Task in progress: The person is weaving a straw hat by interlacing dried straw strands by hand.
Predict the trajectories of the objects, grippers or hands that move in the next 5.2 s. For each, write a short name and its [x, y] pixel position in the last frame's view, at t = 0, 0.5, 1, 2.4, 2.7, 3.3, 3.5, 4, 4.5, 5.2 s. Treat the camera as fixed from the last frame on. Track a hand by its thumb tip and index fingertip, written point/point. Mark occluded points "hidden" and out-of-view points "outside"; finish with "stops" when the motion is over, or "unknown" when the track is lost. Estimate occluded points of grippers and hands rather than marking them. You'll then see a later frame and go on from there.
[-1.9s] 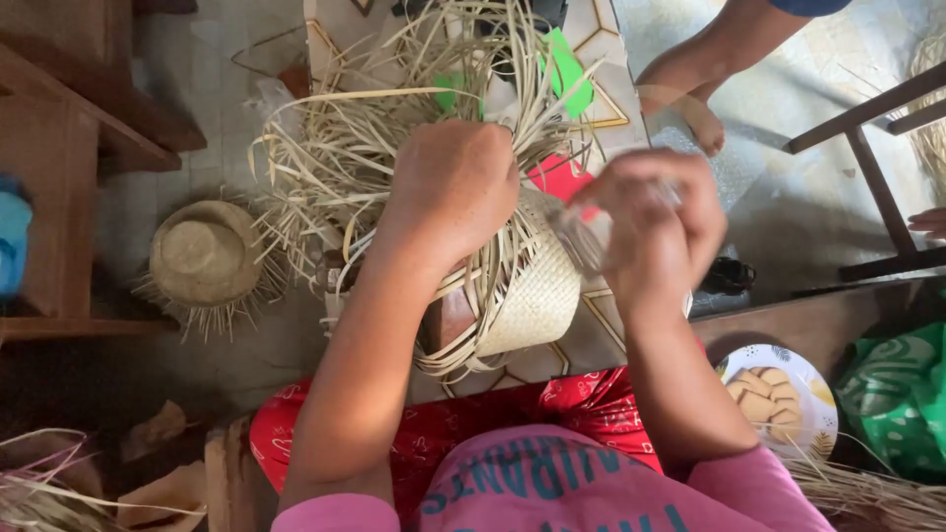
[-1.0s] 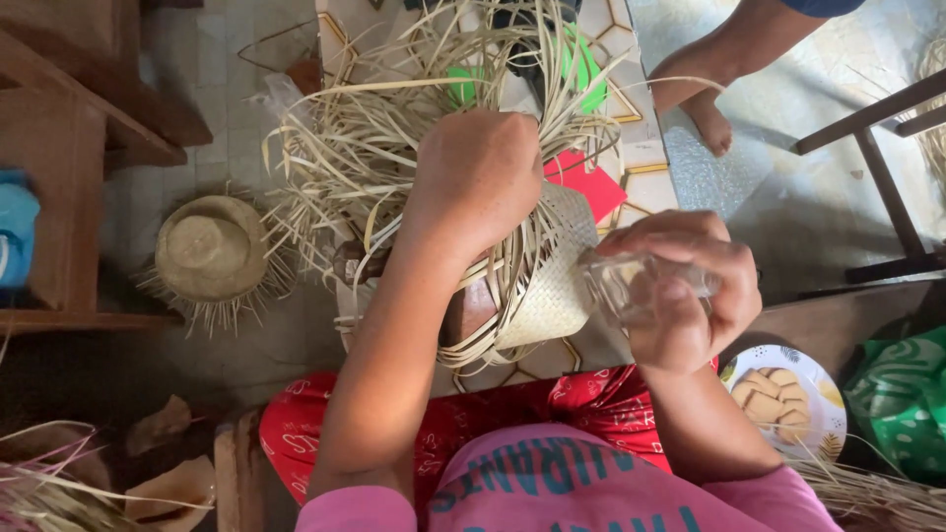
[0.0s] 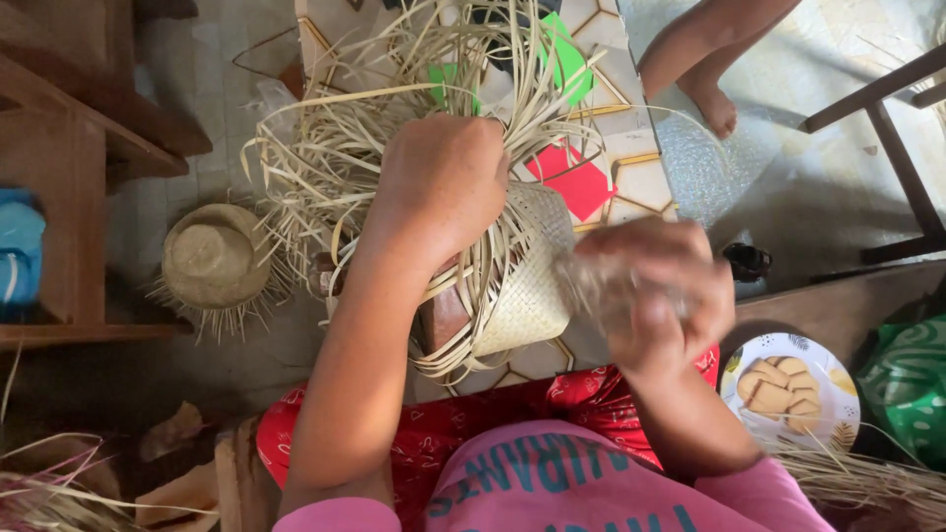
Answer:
clear glass bottle: [613, 288] [616, 270] [584, 285] [601, 240] [543, 141] [577, 184] stops
left hand: [488, 162]/[475, 170] [483, 160]/[474, 170] [489, 157]/[489, 182] [483, 162]/[484, 190] [487, 163]/[475, 170] [489, 160]/[483, 185] stops
right hand: [650, 297]/[634, 262] [662, 257]/[655, 231] [613, 289]/[598, 248] [633, 204]/[614, 183] [563, 101]/[546, 96] [606, 146]/[584, 125] [603, 139]/[580, 121] [599, 144]/[581, 119] stops

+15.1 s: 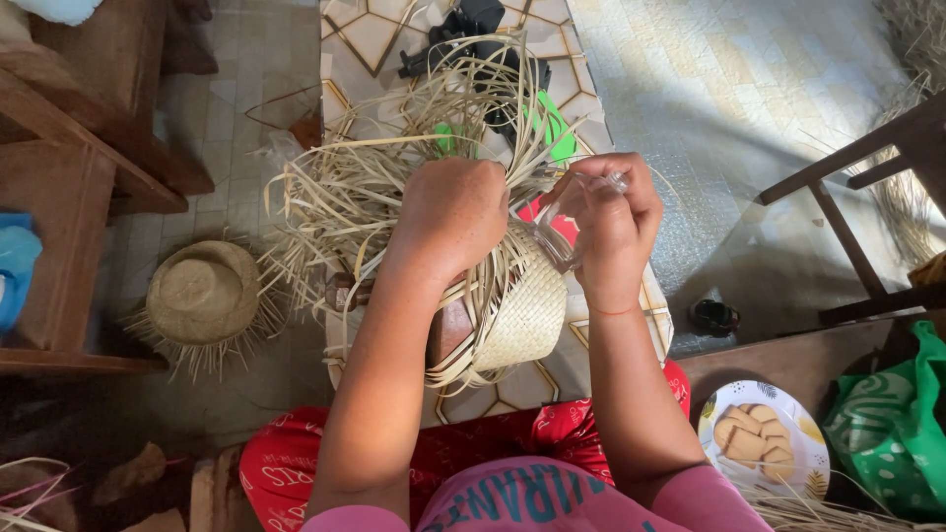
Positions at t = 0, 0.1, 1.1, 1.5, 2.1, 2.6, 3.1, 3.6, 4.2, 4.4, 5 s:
clear glass bottle: [568, 222] [567, 221] [567, 222] [567, 222] [586, 246] [573, 322] [556, 328] stops
right hand: [597, 186]/[580, 167] [596, 186]/[579, 167] [598, 187]/[580, 171] [597, 187]/[582, 169] [621, 218]/[607, 193] [590, 324]/[577, 290] [566, 328]/[554, 293] [572, 324]/[555, 290] stops

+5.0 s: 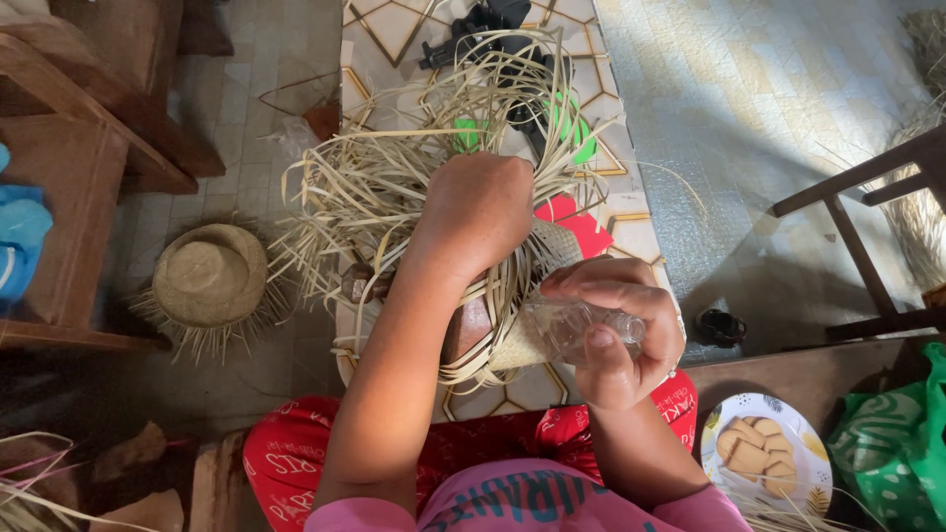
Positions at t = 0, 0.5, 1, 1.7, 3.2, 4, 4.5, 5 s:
clear glass bottle: [581, 328] [581, 328] [577, 326] [575, 324] [578, 326] [580, 328] [580, 330] [577, 293]
right hand: [595, 330]/[581, 292] [592, 326]/[579, 289] [590, 326]/[578, 288] [589, 321]/[574, 284] [590, 326]/[577, 289] [593, 329]/[581, 291] [591, 326]/[576, 293] [591, 280]/[568, 255]

